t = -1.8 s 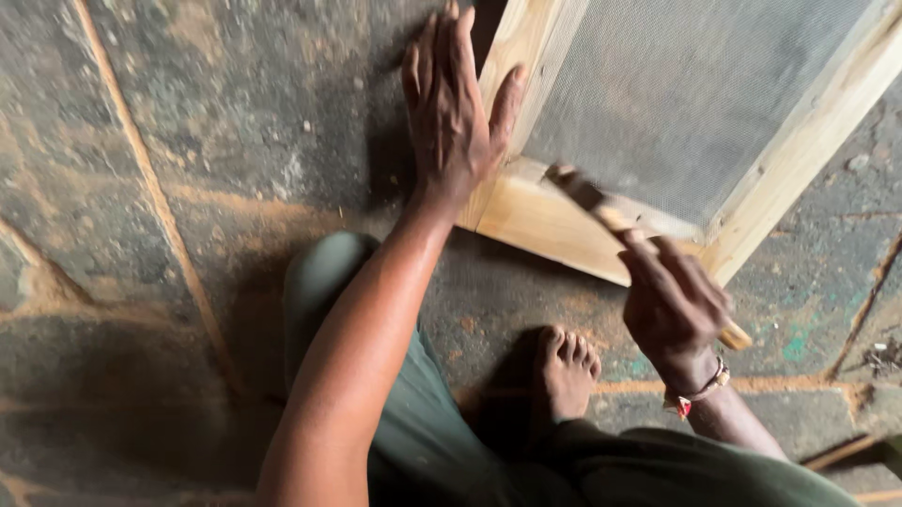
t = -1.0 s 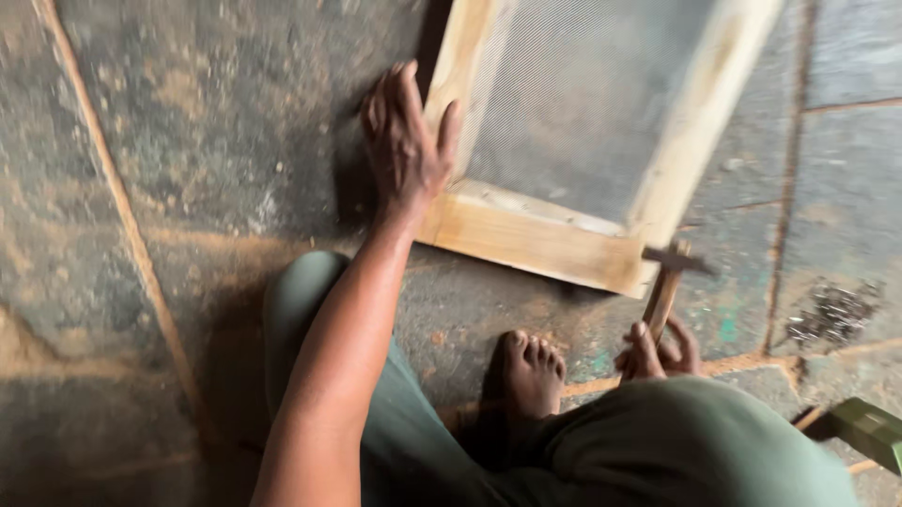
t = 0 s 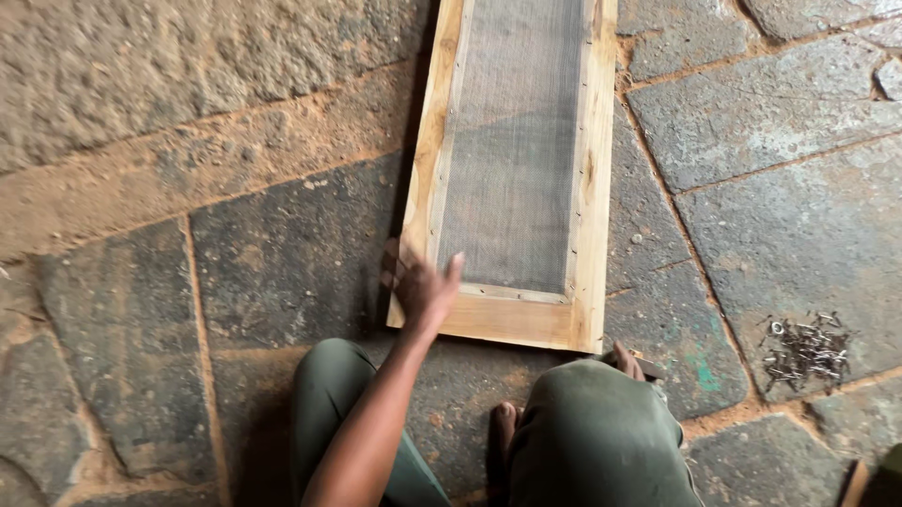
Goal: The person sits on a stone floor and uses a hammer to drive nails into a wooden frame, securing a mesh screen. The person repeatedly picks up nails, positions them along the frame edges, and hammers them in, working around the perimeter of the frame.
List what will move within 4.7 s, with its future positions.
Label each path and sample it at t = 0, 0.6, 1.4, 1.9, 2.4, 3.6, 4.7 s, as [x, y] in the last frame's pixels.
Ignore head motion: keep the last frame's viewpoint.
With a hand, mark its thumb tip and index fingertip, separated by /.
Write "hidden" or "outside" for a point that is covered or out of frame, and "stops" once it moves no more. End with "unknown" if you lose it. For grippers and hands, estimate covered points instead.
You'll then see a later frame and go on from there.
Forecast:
wooden frame with mesh screen: [516, 134] [509, 106] [368, 44] outside outside [585, 114] [477, 139]
hammer with wooden handle: [641, 375] [639, 403] stops
left hand: [461, 258]/[404, 239] [402, 239]/[368, 262] outside unknown
right hand: [575, 347]/[621, 327] [553, 338]/[592, 318] [627, 304]/[654, 264] [688, 165]/[785, 107] [747, 186]/[788, 174] [762, 152]/[722, 180] [595, 224]/[610, 227]

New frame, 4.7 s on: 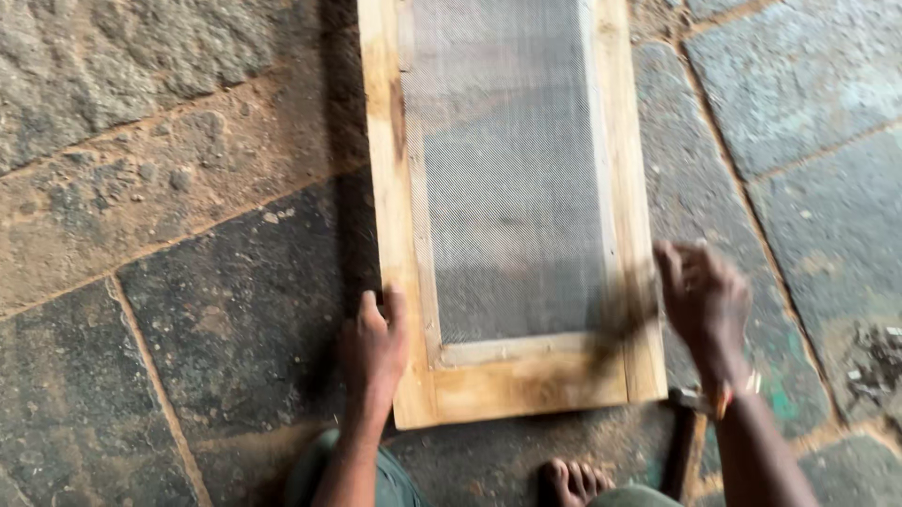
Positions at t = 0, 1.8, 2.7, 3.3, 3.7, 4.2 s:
wooden frame with mesh screen: [507, 162] [514, 207] stops
left hand: [392, 282]/[372, 287] [575, 426]/[601, 447] [599, 447]/[623, 473] [609, 457]/[631, 487] [606, 458]/[630, 485] [606, 452]/[626, 472]
right hand: [662, 248]/[679, 247] [795, 390]/[801, 385] [893, 399]/outside [892, 389]/[893, 387] [885, 391]/[884, 387] [894, 393]/[891, 388]

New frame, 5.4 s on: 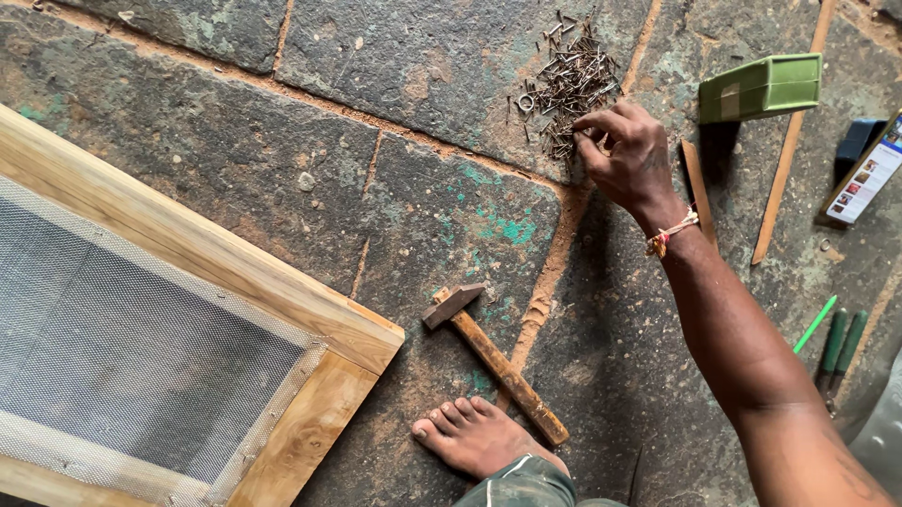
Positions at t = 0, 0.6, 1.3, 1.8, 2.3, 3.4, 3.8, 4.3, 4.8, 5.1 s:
wooden frame with mesh screen: [127, 338] [127, 338] [127, 338] [127, 338] [127, 338] [127, 338] [74, 321] [41, 321] outside outside
small metal nails: [578, 131] hidden hidden [226, 466] hidden hidden hidden hidden hidden hidden
left hand: [407, 410]/[429, 397] [135, 490]/[157, 481] [287, 446]/[268, 434] [216, 483]/[209, 476] outside outside outside outside outside outside
right hand: [585, 138]/[583, 133] [585, 141]/[592, 141] [410, 342]/[407, 337] [244, 461]/[241, 450] [179, 455]/[116, 394] [120, 447]/[58, 378] [164, 414]/[111, 339] [274, 379]/[312, 354] [261, 494]/[280, 446] outside/[237, 504]

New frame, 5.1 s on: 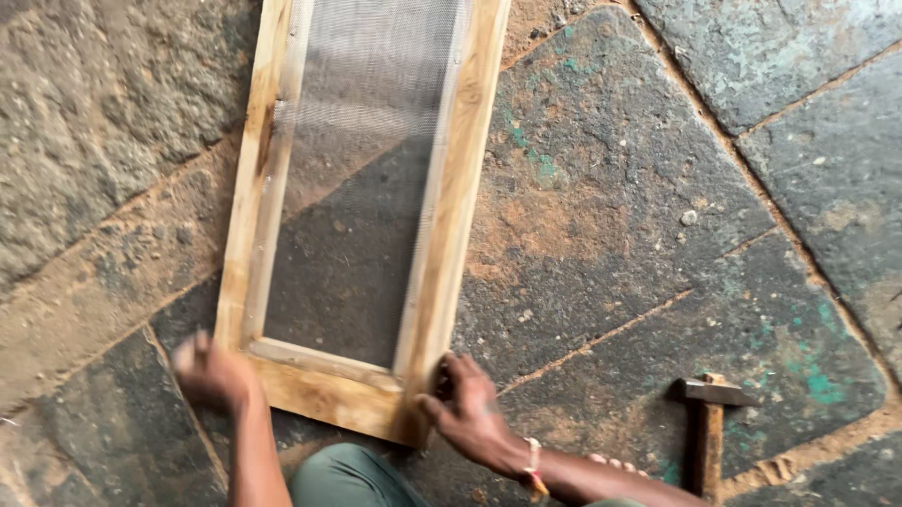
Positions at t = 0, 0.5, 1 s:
wooden frame with mesh screen: [359, 176] [312, 149] [303, 151]
left hand: [208, 333]/[213, 335] [252, 349]/[250, 356] [186, 344]/[178, 353]
right hand: [422, 401]/[440, 380] [373, 353]/[369, 316] [475, 236]/[472, 212]

